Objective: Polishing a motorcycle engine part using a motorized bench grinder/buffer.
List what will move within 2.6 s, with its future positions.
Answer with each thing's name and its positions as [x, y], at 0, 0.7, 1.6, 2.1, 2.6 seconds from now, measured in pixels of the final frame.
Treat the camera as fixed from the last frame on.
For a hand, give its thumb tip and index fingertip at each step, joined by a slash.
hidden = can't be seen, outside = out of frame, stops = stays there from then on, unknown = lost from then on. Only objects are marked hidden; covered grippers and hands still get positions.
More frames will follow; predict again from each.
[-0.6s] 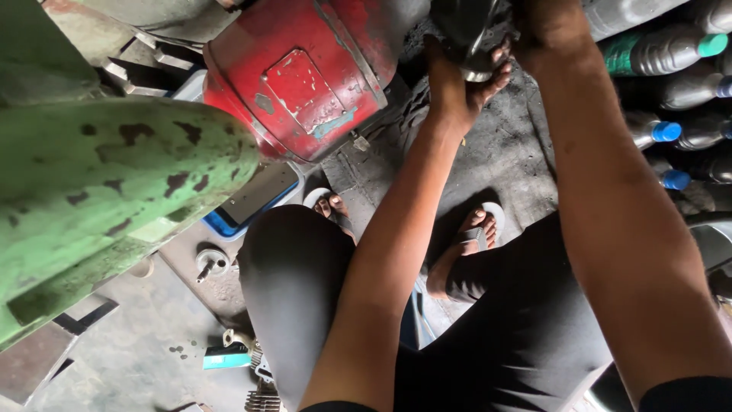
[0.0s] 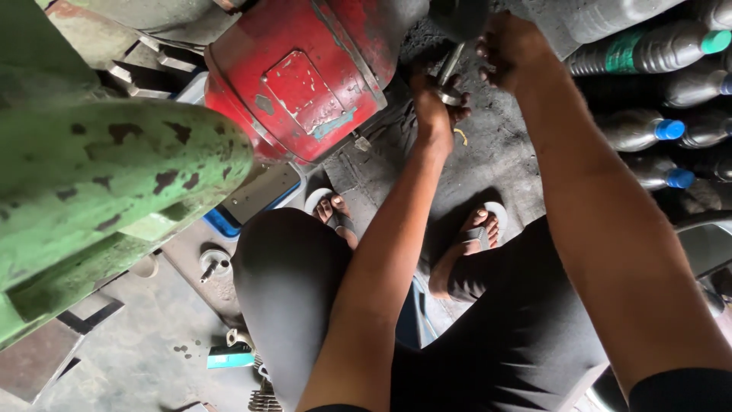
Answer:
metal engine shaft with round disc end: [447, 78] [463, 71] [465, 65] [453, 70] [470, 58]
left hand: [420, 72]/[456, 77] [430, 53]/[468, 54] [435, 54]/[470, 47] [425, 60]/[462, 65] [431, 45]/[470, 42]
right hand: [484, 16]/[478, 25] outside/[493, 12] outside outside/[479, 6] outside

